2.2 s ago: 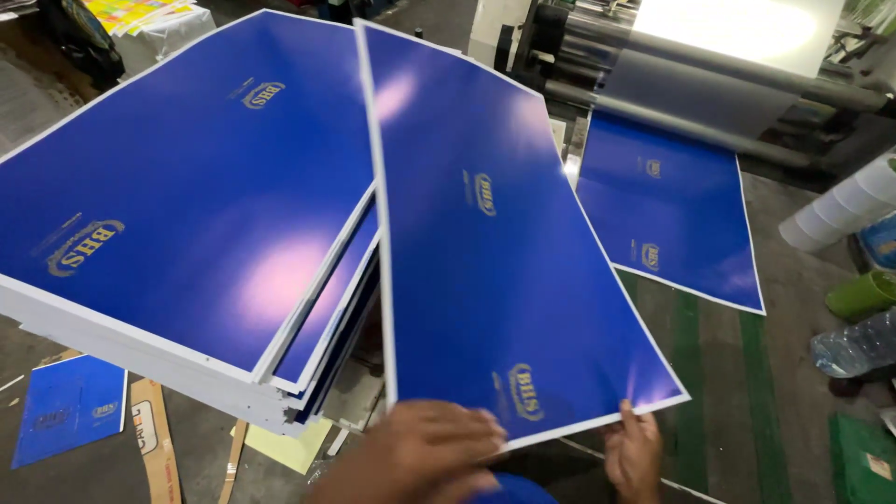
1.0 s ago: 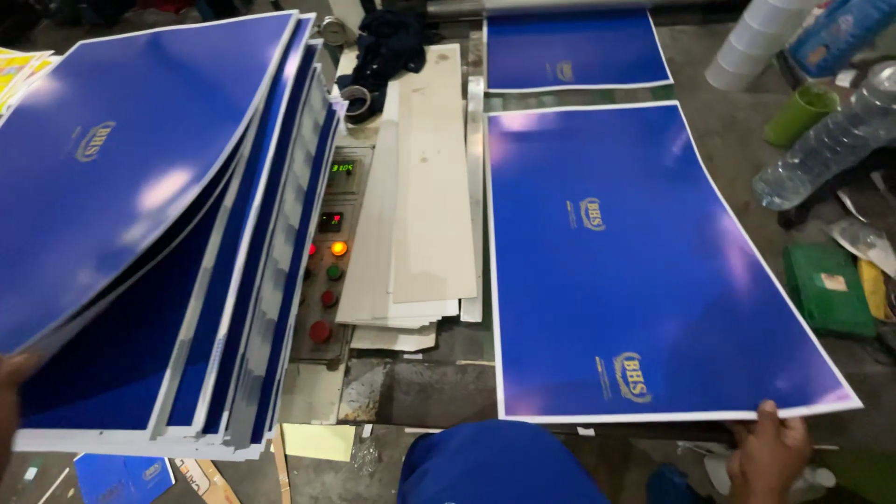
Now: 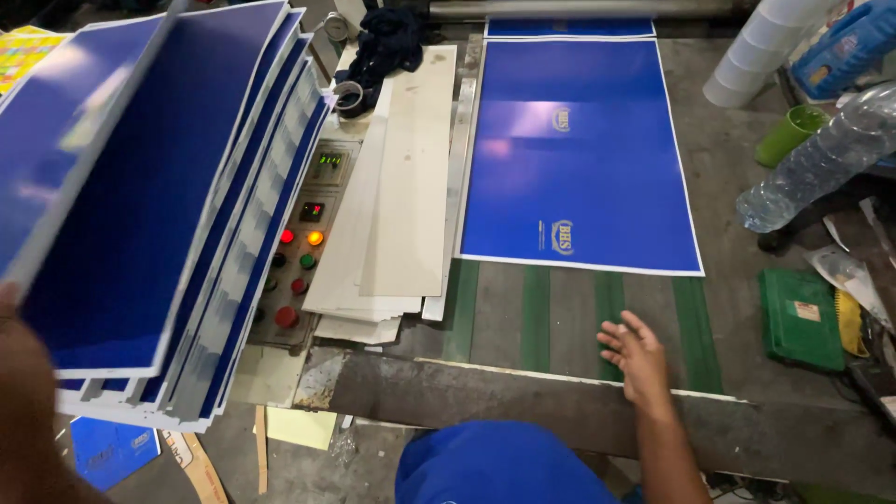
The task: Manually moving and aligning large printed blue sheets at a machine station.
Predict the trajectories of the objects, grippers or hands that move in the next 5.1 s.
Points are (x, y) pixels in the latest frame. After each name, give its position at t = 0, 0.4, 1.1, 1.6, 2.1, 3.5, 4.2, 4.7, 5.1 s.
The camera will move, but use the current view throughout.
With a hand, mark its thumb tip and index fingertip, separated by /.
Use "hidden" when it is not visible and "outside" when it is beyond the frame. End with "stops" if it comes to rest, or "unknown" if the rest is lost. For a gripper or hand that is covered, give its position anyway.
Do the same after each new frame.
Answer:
blue printed sheet: hidden (207, 251) (485, 237) (610, 254) (618, 248) (513, 62) stops
blue printed sheet: (154, 196) (154, 196) (154, 196) (134, 188) (131, 199) (52, 224) (241, 227) (487, 222) (570, 256)
blue printed sheet: hidden hidden hidden hidden hidden (192, 205) (192, 205) (58, 229) (119, 203)
right hand: (622, 328)/(622, 313) (510, 360)/(501, 333) (607, 351)/(604, 344) (728, 401)/(728, 389) (725, 396)/(723, 389) (596, 307)/(596, 293) (462, 370)/(464, 336) (610, 363)/(614, 348) (680, 413)/(681, 405)

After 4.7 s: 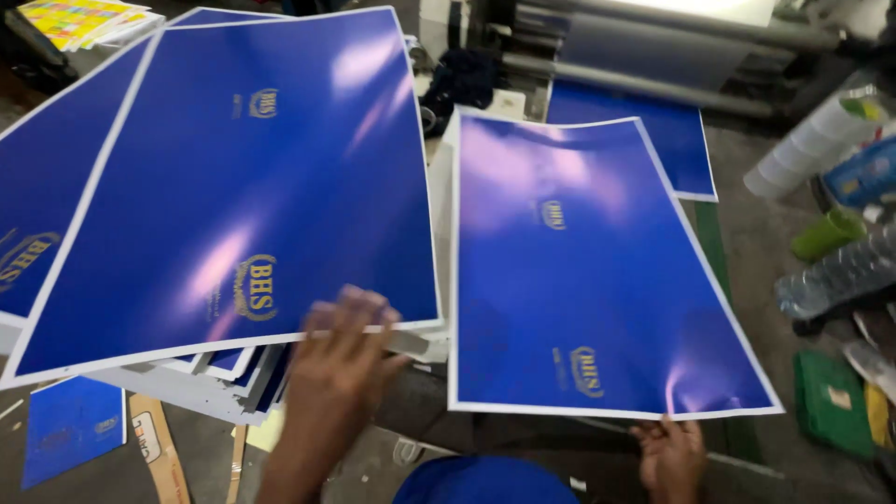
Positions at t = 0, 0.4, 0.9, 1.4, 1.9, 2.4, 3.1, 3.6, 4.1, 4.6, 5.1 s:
blue printed sheet: (588, 259) (671, 306) (658, 253) (682, 134) (682, 134) (682, 134) (682, 134) (682, 134) (682, 134) hidden hidden
blue printed sheet: (252, 189) (287, 175) (285, 201) (373, 228) (517, 274) (623, 299) (683, 314) (669, 282) (654, 238) (712, 129) (712, 129)
blue printed sheet: (49, 182) (49, 182) (49, 182) (49, 182) (49, 182) (49, 182) hidden hidden (189, 142) (435, 259) (531, 242)
left hand: (405, 361)/(391, 317) (320, 318)/(319, 286) (331, 304)/(321, 296) (424, 346)/(430, 322) (540, 410)/(538, 380) (247, 327)/(184, 308) unknown
right hand: (665, 416)/(670, 402) (728, 478)/(728, 470) (684, 381)/(679, 375) (619, 364)/(616, 348) (599, 385)/(595, 376) (718, 453)/(718, 440) (774, 490)/(774, 477) (712, 438)/(712, 433) (673, 376)/(664, 368) (561, 391)/(550, 369) (567, 397)/(557, 401)

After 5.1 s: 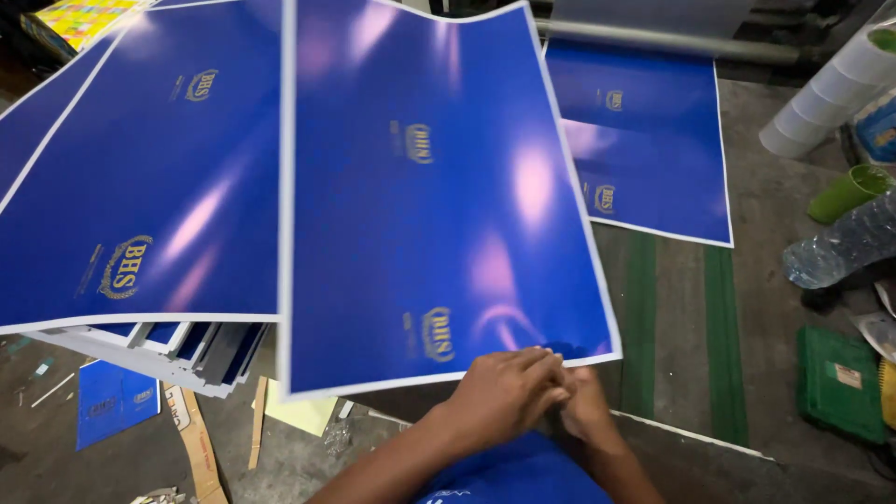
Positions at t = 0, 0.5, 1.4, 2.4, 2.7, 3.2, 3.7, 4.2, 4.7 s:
blue printed sheet: (441, 203) (599, 239) (659, 262) (631, 148) stops
blue printed sheet: (175, 175) (175, 175) (196, 155) (196, 139) (132, 176) (280, 219) (463, 201) (612, 244) (652, 255)
blue printed sheet: hidden hidden hidden hidden (280, 188) (280, 188) (280, 188) (219, 176) (229, 163)
left hand: (561, 394)/(556, 362) (350, 297)/(348, 288) (231, 326)/(199, 298) (108, 275)/(125, 337) (67, 291)/(109, 330) (468, 318)/(453, 328) (548, 407)/(551, 367) (310, 380)/(295, 315) (267, 314)/(265, 287)
right hand: (555, 366)/(545, 370) (670, 389)/(669, 387) (754, 443)/(752, 439) (672, 374)/(678, 362) (639, 367)/(635, 353) (542, 358)/(534, 338) (548, 351)/(539, 355) (679, 392)/(676, 388) (712, 408)/(711, 402)

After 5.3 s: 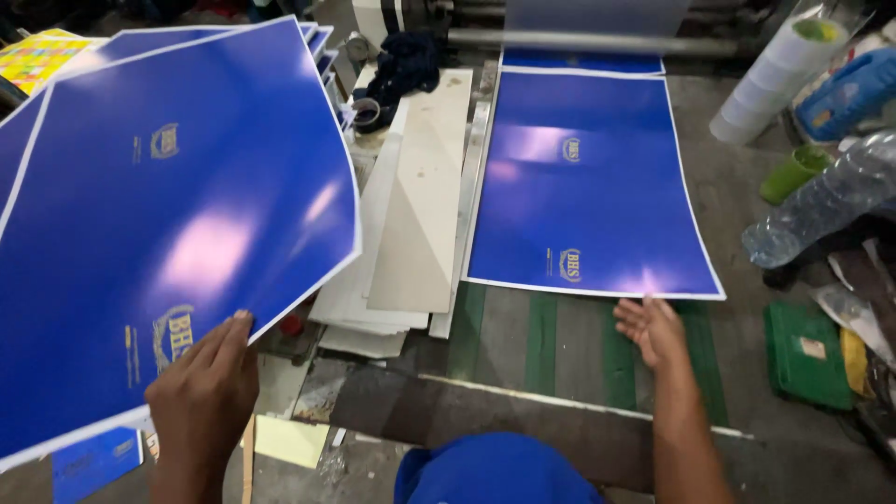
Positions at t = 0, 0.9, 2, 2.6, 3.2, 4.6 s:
blue printed sheet: (588, 175) (551, 121) (551, 121) (551, 121) hidden hidden
blue printed sheet: (182, 224) (479, 271) (626, 272) (594, 215) (548, 161) (548, 161)
blue printed sheet: (17, 154) (17, 154) hidden (184, 214) (298, 245) (537, 324)
left hand: (247, 341)/(248, 318) (323, 334)/(317, 323) unknown
right hand: (648, 296)/(637, 293) (630, 372)/(630, 361) (753, 427)/(754, 414) (688, 352)/(684, 349) (481, 394)/(480, 364) (678, 482)/(692, 470)

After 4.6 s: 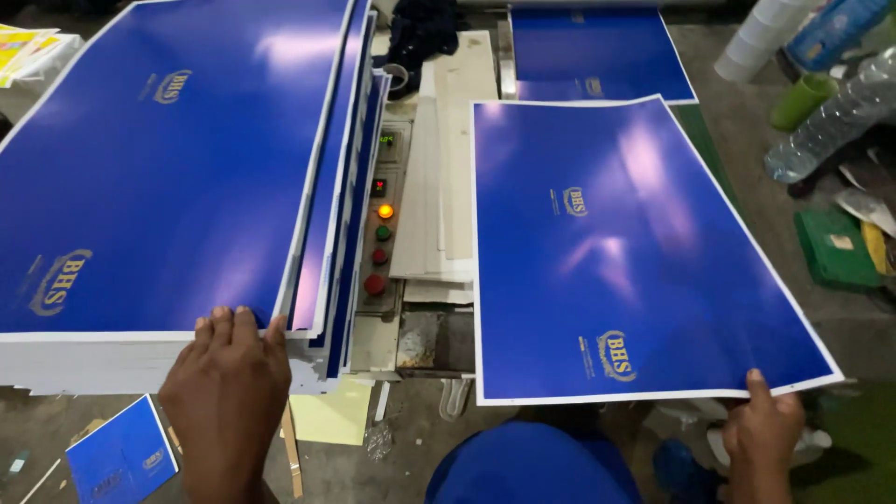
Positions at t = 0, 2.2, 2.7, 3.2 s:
blue printed sheet: (616, 252) (611, 77) stops
blue printed sheet: (168, 168) (483, 190) (478, 122) (586, 141)
left hand: (278, 317)/(238, 322) (507, 252)/(497, 254) (437, 283)/(434, 271) (543, 275)/(541, 266)
right hand: (753, 373)/(761, 362) (677, 451)/(668, 450) unknown

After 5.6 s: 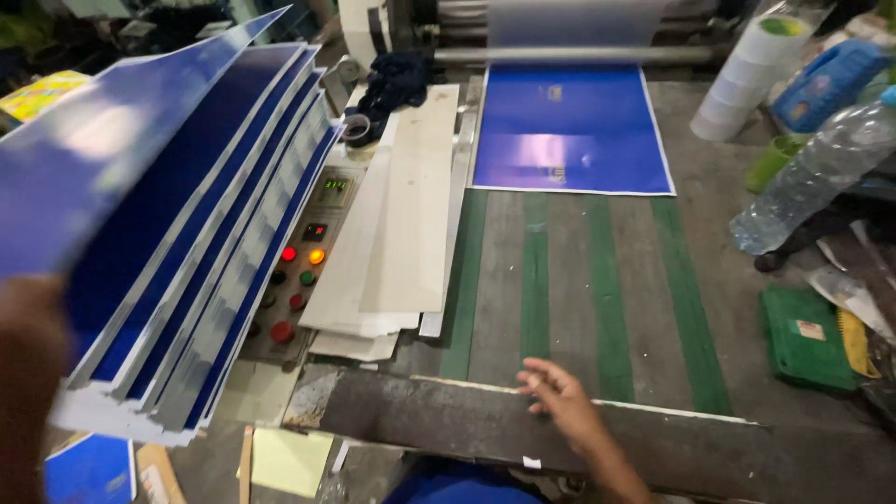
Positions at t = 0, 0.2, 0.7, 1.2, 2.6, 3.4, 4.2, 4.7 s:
blue printed sheet: hidden (138, 276) (331, 302) (566, 261) (529, 138) stops
blue printed sheet: (161, 224) (161, 224) (161, 224) (161, 224) hidden (359, 262) (599, 261) (585, 210)
right hand: (534, 377)/(527, 362) (480, 404)/(472, 383) (533, 413)/(530, 415) (694, 394)/(695, 383) (573, 342)/(571, 325) (536, 392)/(532, 386) (720, 396)/(727, 384) (678, 305)/(682, 294)

